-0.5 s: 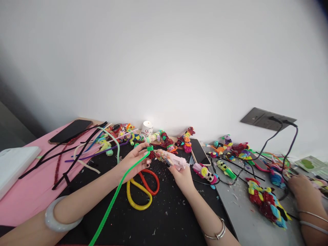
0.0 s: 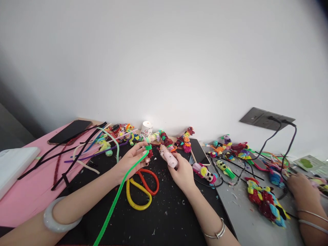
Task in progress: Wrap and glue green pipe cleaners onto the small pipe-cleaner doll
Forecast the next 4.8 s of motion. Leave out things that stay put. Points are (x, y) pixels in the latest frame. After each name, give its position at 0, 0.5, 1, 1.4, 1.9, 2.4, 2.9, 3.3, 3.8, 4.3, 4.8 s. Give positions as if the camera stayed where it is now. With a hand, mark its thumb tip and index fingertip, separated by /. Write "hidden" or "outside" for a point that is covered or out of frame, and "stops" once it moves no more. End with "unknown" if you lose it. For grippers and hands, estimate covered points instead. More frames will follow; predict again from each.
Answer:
small red and green pipe-cleaner doll: (149, 151) (155, 162) (157, 164) (158, 165) (158, 163) (157, 162) (158, 163) (159, 163) (159, 163) (159, 164) (160, 166)
long green pipe cleaner: (118, 194) (151, 200) (192, 197) (191, 197) (187, 200) (186, 201) (189, 200) (191, 199) (190, 200) (189, 202) (187, 201)
left hand: (148, 151)/(148, 145) (155, 162)/(159, 158) (156, 164)/(158, 161) (157, 165)/(158, 162) (159, 168)/(160, 159) (159, 167)/(159, 159) (159, 166)/(160, 159) (159, 165)/(159, 156) (158, 164)/(158, 156) (158, 166)/(159, 159) (158, 167)/(161, 161)
right hand: (170, 164)/(170, 157) (157, 174)/(161, 170) (165, 164)/(160, 170) (164, 164)/(159, 171) (163, 165)/(159, 177) (163, 165)/(160, 177) (163, 164)/(161, 177) (165, 164)/(161, 175) (166, 163)/(161, 175) (165, 164)/(162, 177) (166, 164)/(161, 170)

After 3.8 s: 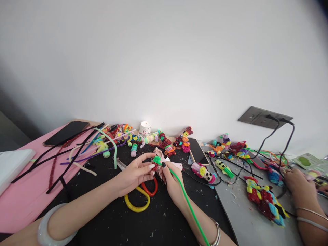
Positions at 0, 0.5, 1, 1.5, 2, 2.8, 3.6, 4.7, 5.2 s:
long green pipe cleaner: (188, 201) (188, 203) (185, 202) (185, 203) (187, 203) (186, 203) (187, 203) (186, 203) (170, 206)
left hand: (156, 165)/(156, 157) (156, 166)/(157, 159) (156, 168)/(159, 161) (156, 165)/(161, 159) (159, 170)/(160, 162) (158, 168)/(159, 160) (158, 168)/(157, 160) (157, 165)/(156, 161) (156, 167)/(157, 163)
right hand: (164, 164)/(159, 176) (163, 164)/(160, 178) (164, 165)/(159, 171) (164, 165)/(159, 169) (162, 166)/(161, 172) (162, 167)/(161, 175) (161, 168)/(163, 177) (162, 169)/(163, 178) (158, 175)/(159, 183)

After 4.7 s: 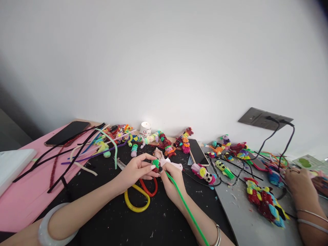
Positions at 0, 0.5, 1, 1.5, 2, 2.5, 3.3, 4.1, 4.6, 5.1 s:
small red and green pipe-cleaner doll: (156, 165) (156, 167) (149, 154) (148, 151) (146, 150) (148, 153) (147, 152) (144, 148) (142, 147) (154, 160)
long green pipe cleaner: (186, 204) (170, 206) (138, 195) (120, 193) (108, 189) (129, 196) (129, 195) (115, 191) (143, 192) (168, 201)
left hand: (157, 166)/(156, 161) (156, 168)/(157, 164) (149, 155)/(148, 148) (147, 153)/(146, 145) (146, 152)/(146, 144) (148, 154)/(149, 147) (147, 153)/(148, 146) (144, 149)/(144, 142) (141, 147)/(142, 141) (152, 162)/(156, 155)
right hand: (162, 169)/(164, 179) (158, 175)/(159, 183) (170, 170)/(166, 156) (169, 168)/(167, 159) (167, 167)/(166, 161) (164, 169)/(162, 161) (165, 168)/(163, 159) (167, 165)/(164, 158) (167, 170)/(165, 155) (156, 177)/(151, 172)

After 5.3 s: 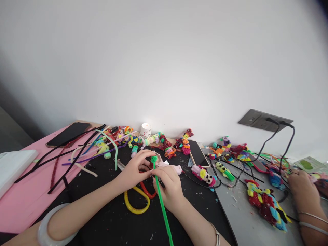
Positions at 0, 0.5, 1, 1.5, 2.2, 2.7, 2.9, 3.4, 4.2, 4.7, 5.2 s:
long green pipe cleaner: (162, 204) (167, 204) (187, 196) (190, 192) (188, 200) (172, 205) (172, 205) (171, 205) (175, 205) (188, 202) (181, 204)
left hand: (153, 169)/(157, 157) (150, 168)/(155, 161) (153, 170)/(157, 160) (154, 170)/(156, 157) (155, 170)/(157, 159) (156, 171)/(159, 160) (156, 169)/(159, 160) (155, 164)/(159, 161) (152, 162)/(155, 165) (155, 163)/(155, 165) (154, 162)/(153, 164)
right hand: (155, 178)/(150, 173) (157, 177)/(151, 172) (163, 170)/(160, 173) (162, 168)/(161, 177) (157, 172)/(157, 180) (158, 177)/(156, 184) (158, 177)/(156, 183) (158, 176)/(155, 181) (159, 172)/(157, 181) (165, 165)/(161, 178) (160, 169)/(159, 181)

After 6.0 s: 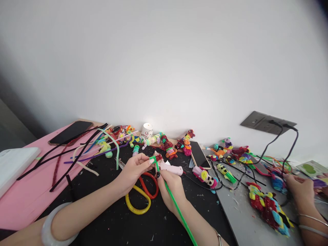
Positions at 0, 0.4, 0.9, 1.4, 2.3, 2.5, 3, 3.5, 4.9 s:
small red and green pipe-cleaner doll: (156, 159) (151, 151) (149, 152) (148, 155) (147, 157) (147, 157) (146, 157) (147, 157) (146, 148)
long green pipe cleaner: (175, 202) (165, 187) (150, 189) (145, 194) (145, 197) (145, 197) (144, 197) (144, 198) (152, 185)
left hand: (154, 160)/(150, 161) (148, 153)/(144, 154) (148, 153)/(143, 153) (148, 155)/(143, 156) (149, 156)/(143, 158) (149, 156)/(143, 158) (149, 156)/(143, 158) (150, 157)/(143, 158) (143, 148)/(139, 150)
right hand: (161, 175)/(158, 185) (164, 174)/(158, 170) (171, 173)/(167, 162) (168, 169)/(165, 161) (166, 171)/(162, 163) (166, 170)/(164, 164) (166, 169)/(163, 161) (167, 168)/(165, 161) (170, 175)/(164, 159)

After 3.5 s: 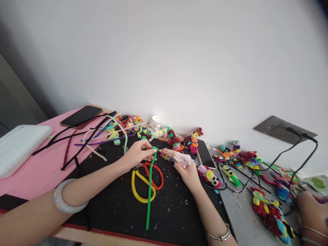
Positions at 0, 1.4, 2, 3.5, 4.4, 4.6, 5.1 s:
pink hot glue gun: (176, 157) (169, 161) stops
small red and green pipe-cleaner doll: (155, 150) (155, 141) (162, 151) (161, 150) (163, 155) stops
long green pipe cleaner: (150, 189) (159, 177) (169, 193) (180, 185) (192, 184) (193, 183) (196, 176)
left hand: (159, 150)/(151, 150) (153, 140)/(148, 142) (161, 151)/(156, 152) (160, 150)/(156, 151) (162, 156)/(156, 156) (162, 156)/(156, 156) (163, 158)/(157, 159)
right hand: (174, 163)/(172, 156) (176, 170)/(171, 154) (163, 173)/(156, 171) (166, 170)/(159, 169) (169, 167)/(165, 167) (170, 167)/(166, 167) (171, 166)/(169, 168)

